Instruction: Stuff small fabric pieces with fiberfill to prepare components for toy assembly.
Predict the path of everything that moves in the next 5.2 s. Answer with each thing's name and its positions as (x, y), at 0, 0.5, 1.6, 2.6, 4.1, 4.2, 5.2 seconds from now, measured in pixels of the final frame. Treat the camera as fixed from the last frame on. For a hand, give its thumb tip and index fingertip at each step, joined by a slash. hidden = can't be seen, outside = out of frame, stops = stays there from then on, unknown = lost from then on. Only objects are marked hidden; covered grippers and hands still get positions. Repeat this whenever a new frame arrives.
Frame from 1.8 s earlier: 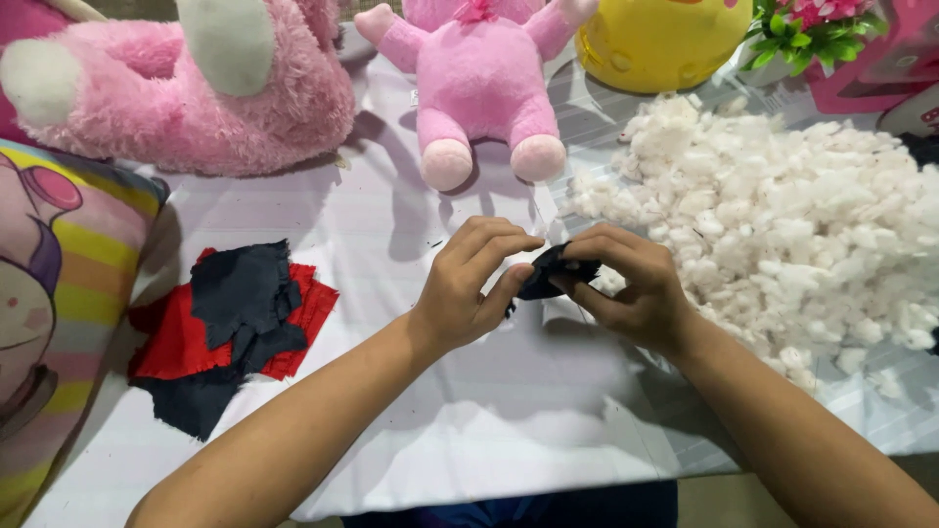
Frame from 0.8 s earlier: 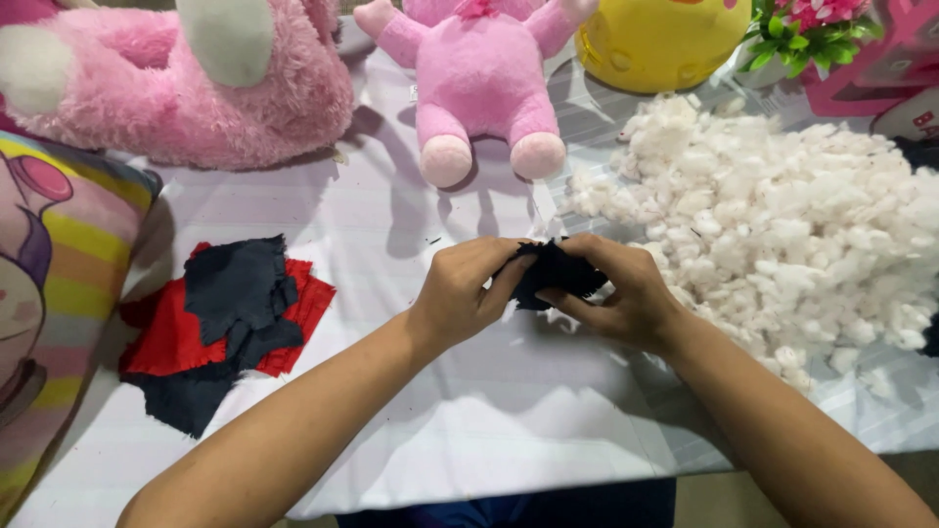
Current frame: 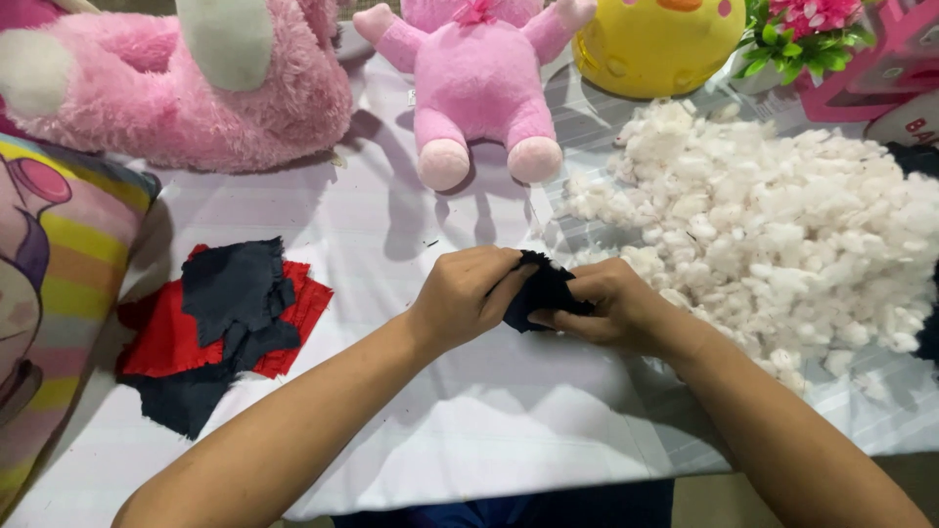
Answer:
small white fiberfill tuft: hidden hidden (601, 228) (554, 267) hidden (569, 273) (557, 264)
right hand: (542, 312)/(552, 320) (539, 307)/(552, 324) (592, 231)/(613, 227) (564, 270)/(564, 247) (543, 291)/(543, 290) (552, 284)/(543, 264) (559, 271)/(550, 287)

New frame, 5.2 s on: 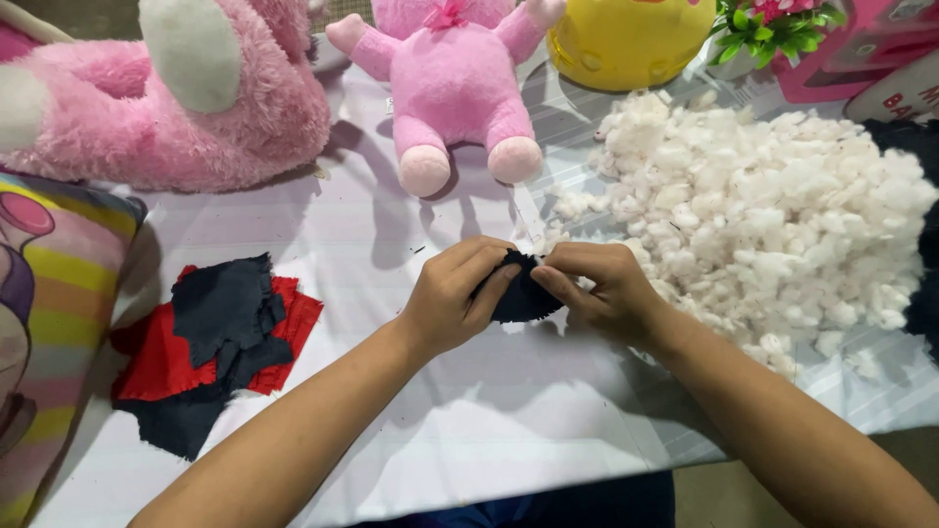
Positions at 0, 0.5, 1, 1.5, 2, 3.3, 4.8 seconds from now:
small white fiberfill tuft: (540, 260) (541, 256) (543, 251) (554, 255) (545, 258) (530, 265) (522, 287)
left hand: (513, 262)/(520, 268) (510, 262)/(520, 266) (511, 261)/(518, 266) (498, 247)/(504, 258) (504, 248)/(507, 263) (502, 249)/(502, 262) (508, 263)/(521, 260)
right hand: (542, 266)/(535, 283) (543, 266)/(537, 259) (552, 248)/(569, 238) (578, 249)/(563, 228) (545, 268)/(546, 250) (537, 277)/(529, 261) (535, 302)/(522, 293)

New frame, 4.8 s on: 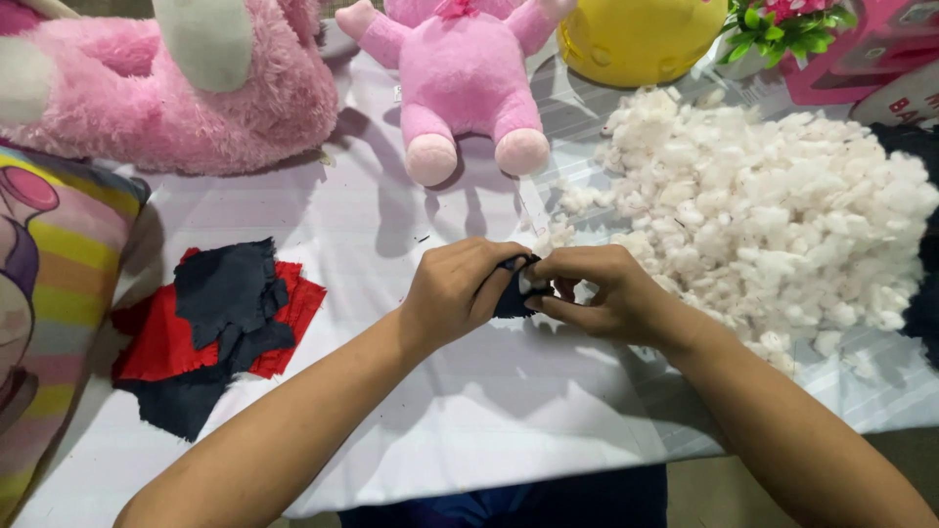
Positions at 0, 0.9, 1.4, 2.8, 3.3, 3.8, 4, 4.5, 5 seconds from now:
small black fabric piece: (516, 287) (522, 295) (524, 290) (496, 257) (516, 273) (522, 287) (521, 287) (535, 269) (533, 266)
left hand: (515, 258)/(528, 256) (518, 257)/(531, 255) (522, 260)/(535, 255) (464, 211)/(483, 221) (505, 233)/(514, 236) (516, 253)/(529, 250) (516, 253)/(529, 250) (535, 261)/(531, 262) (525, 255)/(528, 253)
right hand: (539, 299)/(527, 289) (550, 287)/(523, 277) (535, 274)/(535, 261) (562, 260)/(547, 252) (557, 257)/(556, 244) (537, 263)/(531, 240) (540, 262)/(533, 248) (557, 253)/(557, 234) (564, 232)/(572, 224)

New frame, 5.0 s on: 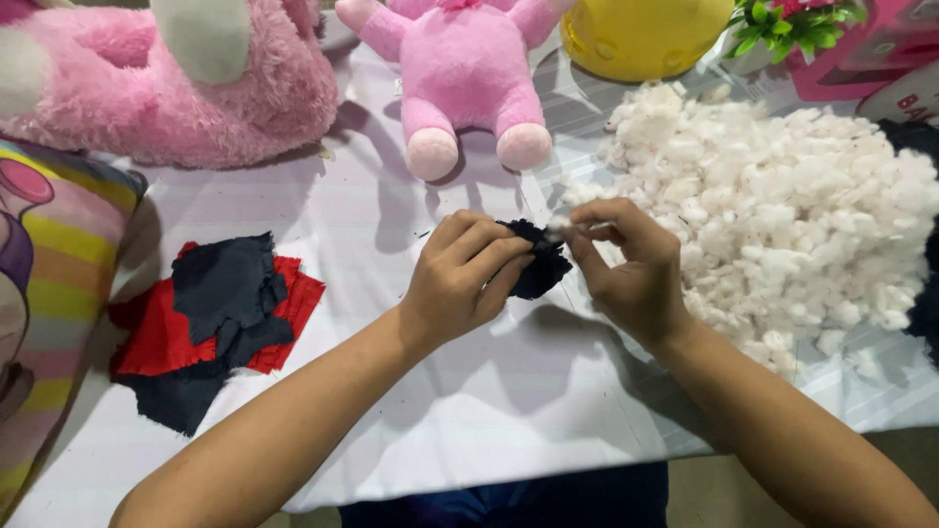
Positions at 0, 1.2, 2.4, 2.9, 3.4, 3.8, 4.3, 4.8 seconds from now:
small black fabric piece: (536, 261) (511, 269) (522, 281) (523, 270) (517, 260) (532, 294) (524, 270) (521, 292)
left hand: (528, 250)/(531, 248) (516, 241)/(524, 218) (515, 261)/(533, 258) (514, 264)/(532, 262) (513, 257)/(526, 256) (513, 263)/(525, 255) (500, 246)/(512, 242) (529, 275)/(511, 261)
right hand: (567, 227)/(576, 219) (520, 265)/(529, 265) (541, 276)/(532, 263) (535, 284)/(611, 166) (534, 296)/(528, 226) (546, 268)/(547, 213) (560, 253)/(536, 258) (554, 258)/(554, 255)

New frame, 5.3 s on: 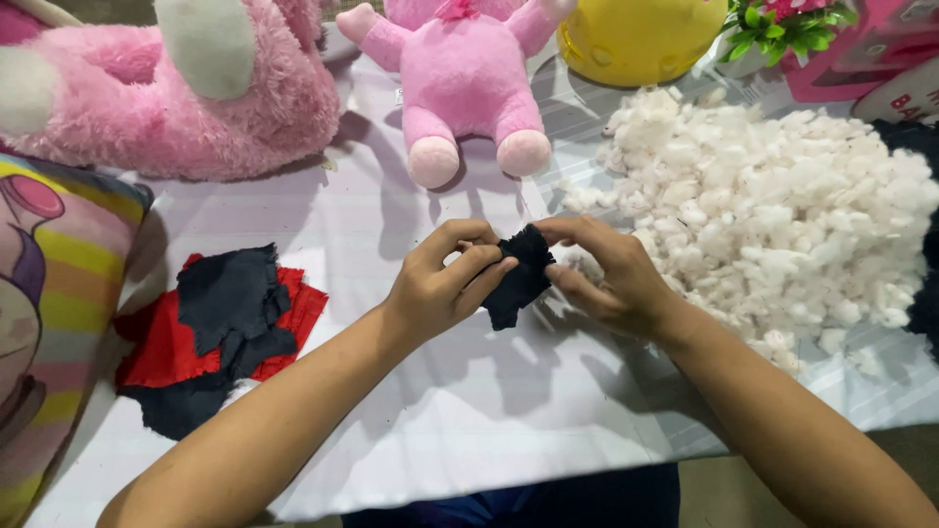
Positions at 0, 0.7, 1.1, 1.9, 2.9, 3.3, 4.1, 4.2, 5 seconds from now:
small black fabric piece: (518, 274) (521, 256) (528, 261) (519, 267) (500, 233) (520, 264) (522, 269) (517, 277) (526, 264)
left hand: (505, 255)/(497, 262) (517, 263)/(518, 242) (516, 272)/(526, 259) (524, 278)/(508, 275) (493, 241)/(487, 228) (519, 273)/(517, 258) (522, 284)/(519, 269) (519, 282)/(521, 268) (510, 262)/(510, 257)
right hand: (545, 263)/(530, 229) (545, 260)/(545, 236) (537, 260)/(528, 243) (550, 257)/(534, 249) (544, 245)/(544, 243) (558, 242)/(570, 225) (552, 265)/(528, 269) (544, 263)/(524, 261) (582, 224)/(580, 234)

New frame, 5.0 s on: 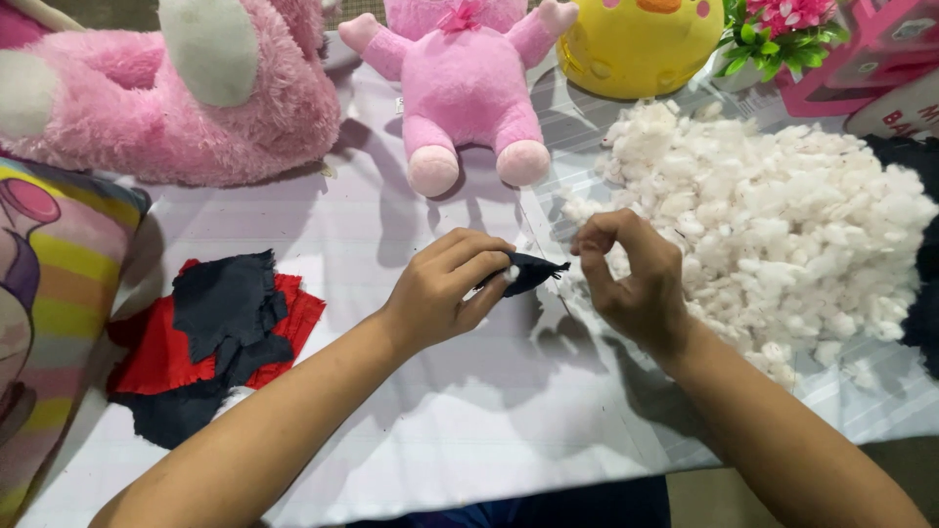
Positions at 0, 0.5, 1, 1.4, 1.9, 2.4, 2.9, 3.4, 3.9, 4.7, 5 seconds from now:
left hand: (511, 271)/(512, 265) (512, 274)/(505, 274) (511, 275)/(520, 268) (522, 282)/(530, 278) (511, 269)/(522, 261) (517, 274)/(522, 272) (515, 275)/(521, 271) (514, 281)/(525, 275) (528, 291)/(530, 272) (523, 280)/(534, 277) (517, 280)/(525, 272)
right hand: (583, 234)/(581, 244) (540, 292)/(511, 277) (536, 275)/(520, 271) (535, 284)/(522, 286) (545, 256)/(534, 260) (548, 262)/(539, 270) (543, 263)/(534, 269) (539, 280)/(527, 273) (531, 269)/(528, 264) (544, 270)/(533, 268) (543, 276)/(533, 274)

